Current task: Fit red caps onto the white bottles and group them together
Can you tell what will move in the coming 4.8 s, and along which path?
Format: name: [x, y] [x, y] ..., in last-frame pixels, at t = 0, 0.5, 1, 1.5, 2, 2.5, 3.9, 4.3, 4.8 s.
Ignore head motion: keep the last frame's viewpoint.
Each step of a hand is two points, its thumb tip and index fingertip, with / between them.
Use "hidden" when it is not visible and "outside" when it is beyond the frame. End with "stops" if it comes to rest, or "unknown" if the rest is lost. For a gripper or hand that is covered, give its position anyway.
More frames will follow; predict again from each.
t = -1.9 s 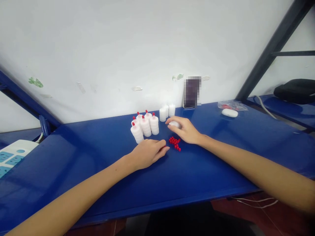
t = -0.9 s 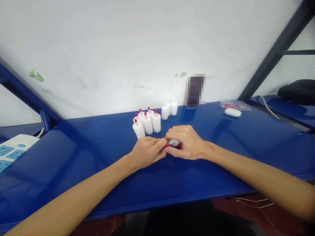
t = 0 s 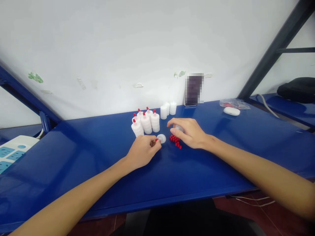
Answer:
white nozzle bottle top: [177, 128] [177, 135] hidden hidden hidden hidden [176, 143] [169, 138] [163, 133]
stack of white nozzle tops: [180, 130] [180, 136] hidden hidden hidden hidden [179, 144] [180, 132] [181, 120]
small red cap: hidden hidden hidden hidden hidden hidden [166, 143] [161, 137] [156, 131]
left hand: [160, 141]/[152, 151] [164, 142]/[156, 150] [173, 153]/[165, 150] [173, 151]/[165, 152] [173, 150]/[166, 151] [173, 150]/[166, 150] [169, 146]/[168, 143] [172, 153]/[173, 151] [162, 132]/[158, 133]
right hand: [170, 130]/[168, 129] [169, 142]/[169, 140] [165, 156]/[173, 151] [171, 152]/[175, 151] [172, 153]/[175, 150] [171, 152]/[173, 151] [167, 146]/[175, 146] [168, 153]/[177, 154] [179, 123]/[178, 126]

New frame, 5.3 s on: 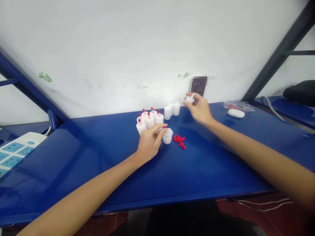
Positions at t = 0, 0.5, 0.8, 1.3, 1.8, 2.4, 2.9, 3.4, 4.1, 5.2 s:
white nozzle bottle top: [168, 132] [167, 135] [165, 133] [155, 133] stops
stack of white nozzle tops: [190, 100] [179, 99] [178, 99] [186, 103] hidden hidden hidden hidden hidden hidden
tall stack of white nozzle tops: [177, 109] [177, 109] [175, 108] [184, 112] [190, 118] [191, 121] [191, 123] [182, 124] [176, 134] [179, 128]
white nozzle bottle top: hidden hidden hidden hidden hidden hidden hidden [180, 123] [173, 133] [162, 125]
small red cap: [164, 127] [164, 127] [164, 127] [154, 126] stops
small red cap: hidden hidden hidden hidden hidden hidden [182, 153] [170, 138] [167, 135] [156, 123]
left hand: [166, 130]/[168, 126] [170, 136]/[172, 127] [167, 137]/[166, 133] [172, 149]/[170, 147] [180, 151]/[185, 148] [183, 150]/[184, 148] [181, 154]/[182, 155] [170, 140]/[170, 140] [165, 137]/[168, 136] [156, 127]/[159, 125]
right hand: [184, 103]/[185, 96] [176, 102]/[175, 97] [175, 103]/[174, 97] [183, 102]/[181, 105] [185, 109]/[183, 111] [182, 114]/[180, 118] [181, 118]/[179, 124] [176, 127]/[177, 129] [169, 136]/[174, 137] [167, 129]/[175, 132]

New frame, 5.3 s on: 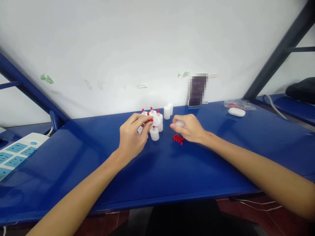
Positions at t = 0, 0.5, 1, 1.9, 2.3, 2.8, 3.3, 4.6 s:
tall stack of white nozzle tops: [180, 124] [182, 121] [176, 134] [186, 121] [182, 122] [181, 122] hidden [177, 136]
white nozzle bottle top: [156, 121] [154, 126] stops
white nozzle bottle top: hidden [181, 121] [175, 134] [152, 120] [153, 122] stops
left hand: [151, 122]/[154, 120] [150, 125]/[155, 120] [164, 140]/[173, 135] [148, 119]/[152, 117] [151, 121]/[155, 118] [151, 119]/[154, 119] [162, 133]/[167, 131] [168, 145]/[175, 138]
right hand: [168, 125]/[175, 128] [167, 126]/[180, 124] [167, 141]/[172, 137] [182, 112]/[181, 119] [176, 112]/[177, 121] [177, 113]/[177, 123] [169, 129]/[171, 135] [164, 139]/[176, 142]

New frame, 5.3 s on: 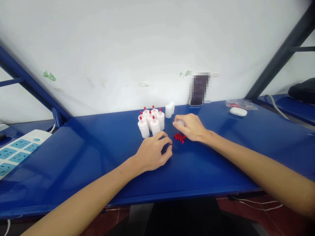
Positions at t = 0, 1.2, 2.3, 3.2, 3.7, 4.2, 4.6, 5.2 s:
tall stack of white nozzle tops: [181, 123] hidden [174, 127] [191, 127] [186, 134] [189, 143] [181, 145] hidden
white nozzle bottle top: [179, 123] [165, 132] [163, 135] stops
white nozzle bottle top: hidden hidden hidden [190, 127] [184, 132] [187, 143] [180, 145] hidden
small red cap: hidden hidden hidden [184, 135] [175, 142] [177, 150] [175, 147] hidden
left hand: [170, 147]/[171, 146] [176, 171]/[166, 174] [170, 143]/[171, 149] [169, 147]/[169, 140] [172, 145]/[176, 138] [176, 151]/[175, 149] [172, 146]/[174, 145] [173, 146]/[176, 145]
right hand: [174, 123]/[176, 126] [163, 137]/[170, 132] [166, 131]/[170, 129] [187, 136]/[186, 136] [174, 144]/[175, 144] [188, 165]/[182, 158] [170, 155]/[181, 152] [173, 148]/[182, 149]

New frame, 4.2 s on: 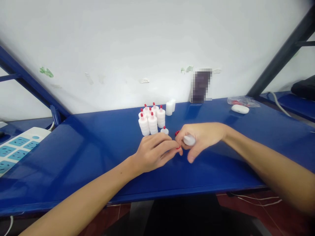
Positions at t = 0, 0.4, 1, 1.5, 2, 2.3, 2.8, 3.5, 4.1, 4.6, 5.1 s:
tall stack of white nozzle tops: [190, 140] [183, 143] hidden hidden hidden hidden [188, 118] [186, 116] [188, 119] [189, 115] [179, 135]
white nozzle bottle top: [188, 140] [181, 143] hidden hidden [168, 123] [166, 125] [165, 130] stops
white nozzle bottle top: hidden hidden hidden hidden hidden hidden hidden hidden hidden [188, 115] [178, 134]
small red cap: [179, 147] [176, 145] hidden hidden [161, 124] [163, 123] [165, 125] stops
small red cap: hidden hidden hidden hidden hidden hidden hidden [182, 141] [180, 146] [176, 139] [171, 131]
left hand: [177, 149]/[176, 147] [173, 144]/[175, 143] [175, 144]/[177, 143] [175, 144]/[179, 143] [163, 127]/[162, 125] [162, 126]/[163, 123] [173, 141]/[178, 133] [180, 148]/[183, 141] [180, 148]/[181, 146] [176, 141]/[175, 146] [168, 132]/[172, 132]
right hand: [190, 163]/[183, 155] [171, 152]/[182, 150] [174, 146]/[183, 147] [175, 146]/[180, 148] [184, 118]/[177, 118] [187, 116]/[178, 116] [182, 119]/[176, 116] [178, 116]/[180, 123] [185, 110]/[182, 114] [179, 116]/[186, 124] [168, 139]/[178, 141]

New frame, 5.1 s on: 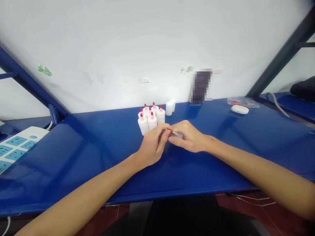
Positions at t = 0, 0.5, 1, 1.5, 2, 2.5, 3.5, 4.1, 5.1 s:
tall stack of white nozzle tops: [179, 135] [183, 133] [180, 124] [177, 127] [178, 126] [179, 125] [180, 126] [187, 112] [170, 97]
white nozzle bottle top: [178, 134] [182, 133] [178, 118] [173, 117] [165, 125] [168, 125] [167, 125] [162, 124] [162, 124]
small red cap: [171, 131] [175, 119] [179, 108] [173, 110] [161, 121] [163, 121] [167, 121] [161, 120] [161, 120]
left hand: [168, 133]/[172, 132] [171, 135]/[175, 129] [180, 150]/[167, 159] [178, 157]/[168, 163] [176, 154]/[168, 161] [172, 146]/[172, 151] [173, 146]/[174, 144] [172, 145]/[171, 141] [171, 145]/[171, 148]
right hand: [167, 139]/[177, 142] [174, 124]/[181, 140] [176, 116]/[173, 115] [172, 119]/[169, 120] [164, 130]/[162, 123] [167, 130]/[163, 122] [169, 130]/[165, 123] [181, 113]/[176, 111] [168, 101]/[169, 94]

